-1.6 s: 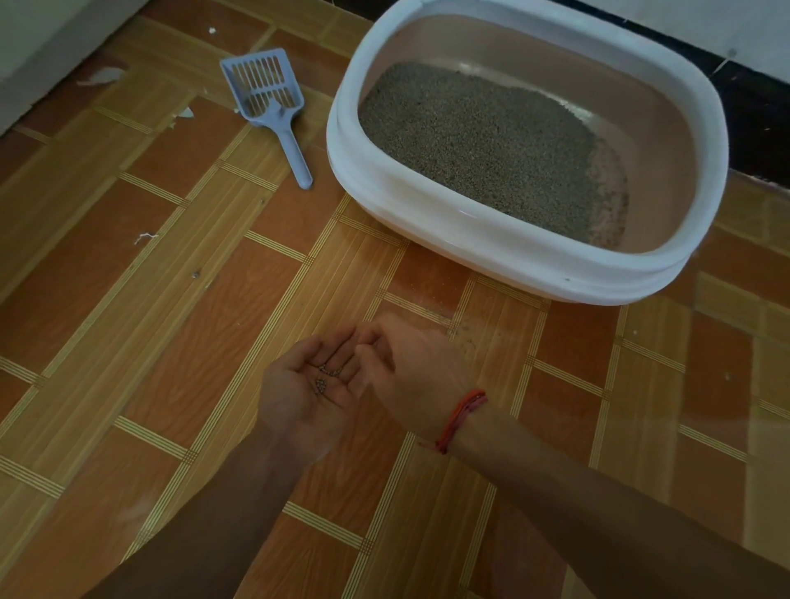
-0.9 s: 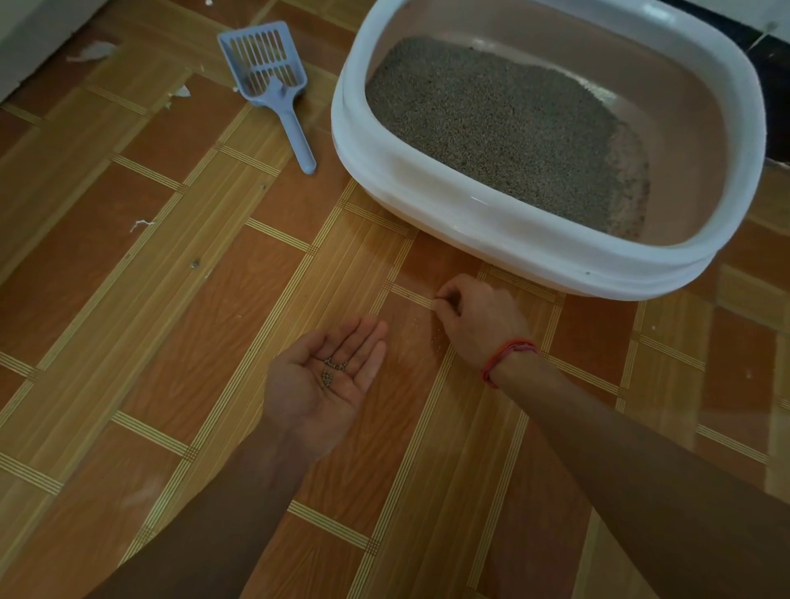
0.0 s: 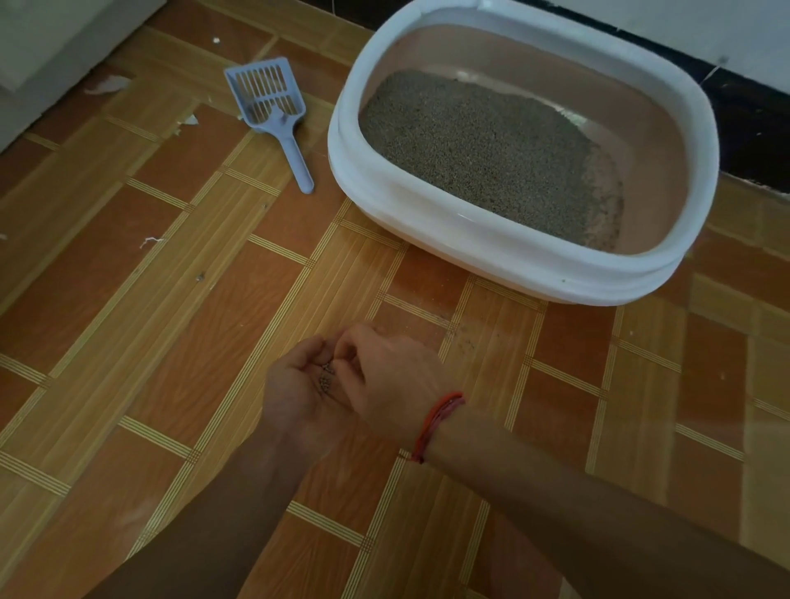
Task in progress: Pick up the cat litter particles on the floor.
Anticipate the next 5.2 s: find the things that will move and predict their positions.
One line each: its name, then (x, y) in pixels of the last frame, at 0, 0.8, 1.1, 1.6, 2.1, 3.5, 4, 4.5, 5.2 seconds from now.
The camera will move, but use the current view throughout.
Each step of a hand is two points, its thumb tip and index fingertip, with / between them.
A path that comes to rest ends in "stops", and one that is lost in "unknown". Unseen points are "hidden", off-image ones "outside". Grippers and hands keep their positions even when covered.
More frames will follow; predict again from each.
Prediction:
gray cat litter particles: (326, 378) (328, 378) (327, 378) (326, 376) (320, 379) (265, 289) hidden hidden hidden
left hand: (329, 340)/(373, 333) (333, 337)/(370, 330) (332, 339)/(369, 333) (327, 334)/(365, 326) (323, 331)/(373, 319) (257, 232)/(318, 207) unknown
right hand: (334, 351)/(338, 346) (440, 311)/(437, 313) (439, 311)/(438, 318) (361, 329)/(361, 336) (336, 355)/(339, 361) (441, 275)/(463, 203) unknown

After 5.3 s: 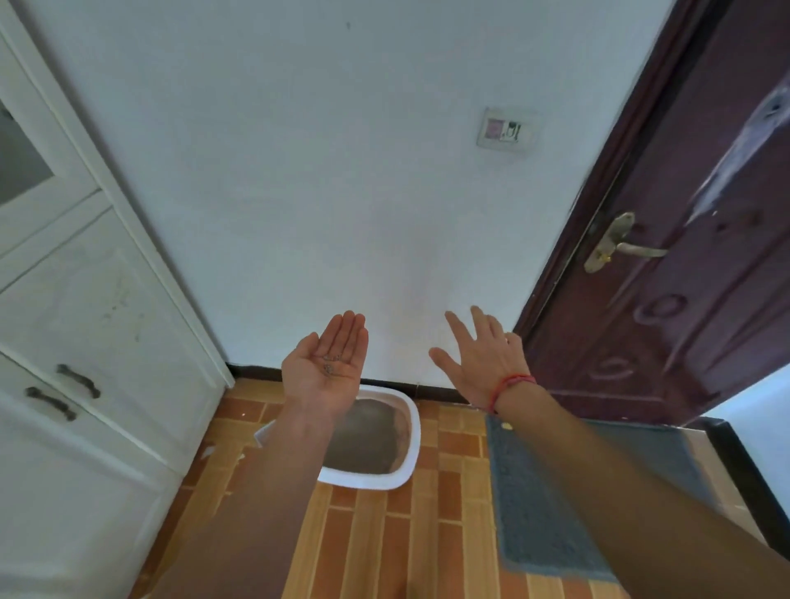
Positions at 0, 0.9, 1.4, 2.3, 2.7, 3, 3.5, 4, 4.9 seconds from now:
gray cat litter particles: (327, 367) (551, 492) outside outside hidden hidden hidden hidden outside
left hand: (322, 336)/(348, 320) (561, 453)/(612, 464) outside unknown
right hand: (436, 345)/(450, 309) outside unknown

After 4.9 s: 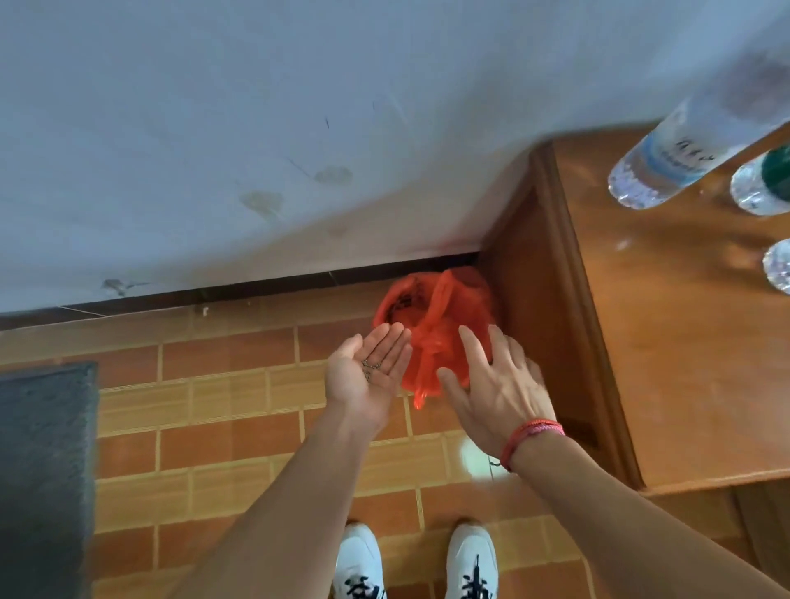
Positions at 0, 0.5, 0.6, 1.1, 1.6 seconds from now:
gray cat litter particles: (367, 369) (392, 348) hidden hidden hidden
left hand: (364, 341)/(392, 333) (385, 329)/(410, 332) (389, 321)/(412, 330) (385, 311)/(405, 323) (385, 313)/(406, 320)

